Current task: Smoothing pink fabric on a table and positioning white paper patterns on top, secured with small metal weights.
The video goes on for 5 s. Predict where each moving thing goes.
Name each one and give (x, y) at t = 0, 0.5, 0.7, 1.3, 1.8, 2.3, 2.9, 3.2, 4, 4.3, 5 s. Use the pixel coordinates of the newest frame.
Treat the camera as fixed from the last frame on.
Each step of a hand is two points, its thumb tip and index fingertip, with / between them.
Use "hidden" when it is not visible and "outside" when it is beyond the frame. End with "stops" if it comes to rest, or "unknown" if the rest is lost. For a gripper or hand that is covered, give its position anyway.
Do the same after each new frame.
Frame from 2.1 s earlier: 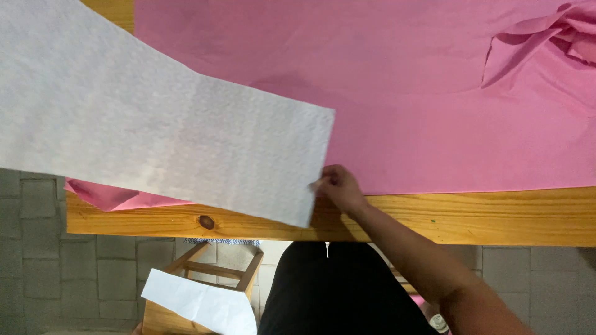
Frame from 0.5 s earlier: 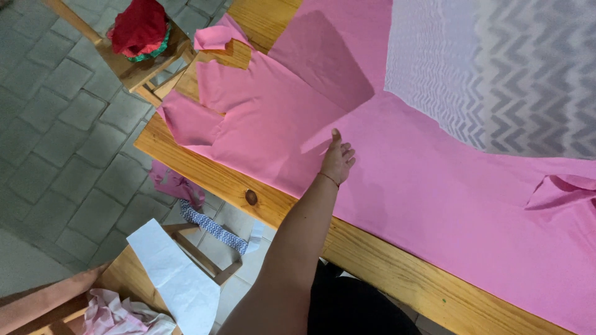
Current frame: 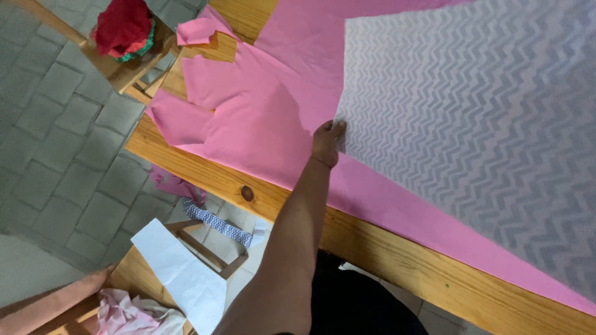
long white paper pattern with curved cutout: (494, 121) (383, 174) (372, 183) (358, 178) (361, 177) (368, 177) (362, 180) (359, 182) (372, 189) (372, 187) (397, 201)
left hand: (346, 120)/(344, 120) (230, 127)/(220, 123) (223, 132)/(217, 135) (230, 137)/(219, 148) (231, 137)/(226, 139) (232, 136)/(226, 139) (229, 133)/(225, 131) (230, 139)/(228, 136) (230, 140)/(228, 139) (231, 135)/(227, 133) (263, 104)/(264, 99)

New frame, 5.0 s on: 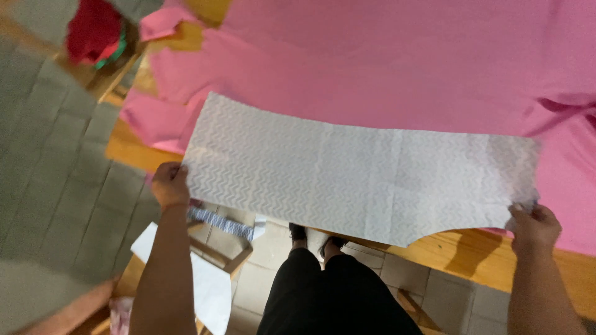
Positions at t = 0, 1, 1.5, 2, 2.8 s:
long white paper pattern with curved cutout: (354, 179) (374, 170) (377, 185) (347, 180) (422, 80)
large pink fabric: (382, 70) (382, 70) (382, 70) (382, 70) (327, 167)
left hand: (183, 169)/(181, 165) (208, 130)/(208, 129) (216, 151)/(218, 147) (214, 130)/(204, 137) (204, 175)/(215, 150)
right hand: (513, 203)/(523, 201) (568, 221)/(577, 222) (568, 232)/(571, 219) unknown

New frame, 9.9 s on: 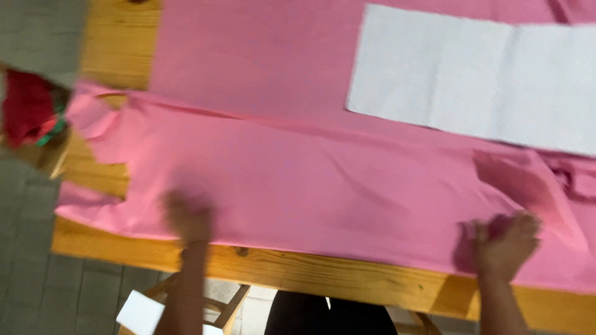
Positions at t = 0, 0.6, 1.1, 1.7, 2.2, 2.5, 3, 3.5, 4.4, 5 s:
large pink fabric: (317, 149) (262, 141) (210, 128) (233, 125) (269, 129) (330, 136) (364, 146) (372, 146) (287, 142) (241, 121)
left hand: (211, 207)/(180, 191) (138, 207)/(103, 210) (115, 139)/(105, 149) (169, 145)/(155, 122) (181, 144)/(157, 120) (301, 207)/(299, 169) (410, 241)/(424, 203) (453, 215)/(464, 176) (255, 169)/(223, 151) (230, 156)/(228, 128)
right hand: (476, 223)/(523, 215) (364, 210)/(385, 186) (272, 204)/(290, 173) (273, 202)/(289, 173) (273, 204)/(293, 173) (388, 194)/(416, 165) (507, 173)/(518, 149) (491, 188)/(505, 167) (349, 218)/(376, 201) (287, 196)/(309, 170)

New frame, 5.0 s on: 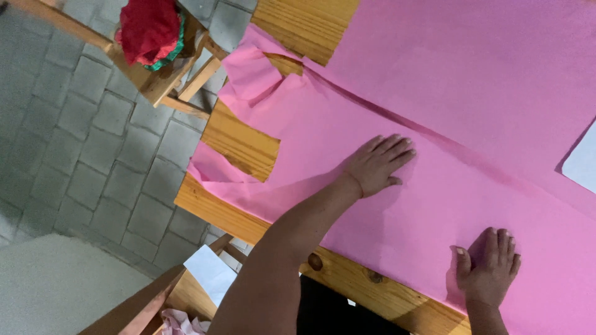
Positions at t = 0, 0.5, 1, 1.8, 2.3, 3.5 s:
large pink fabric: (447, 154) (443, 135) (436, 138) (470, 177) (532, 220) outside
left hand: (400, 179)/(411, 148) (310, 62)/(298, 25) (304, 98)/(285, 62) (328, 179)/(311, 149) (383, 247)/(381, 200) outside
right hand: (460, 249)/(495, 231) (461, 249)/(496, 232) (464, 247)/(499, 231) (463, 245)/(497, 228) (508, 300)/(562, 287) outside

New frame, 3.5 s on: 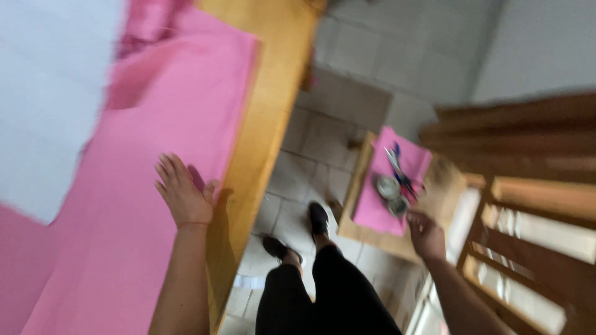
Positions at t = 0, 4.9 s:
left hand: (223, 184)/(176, 157) (89, 320)/(127, 271)

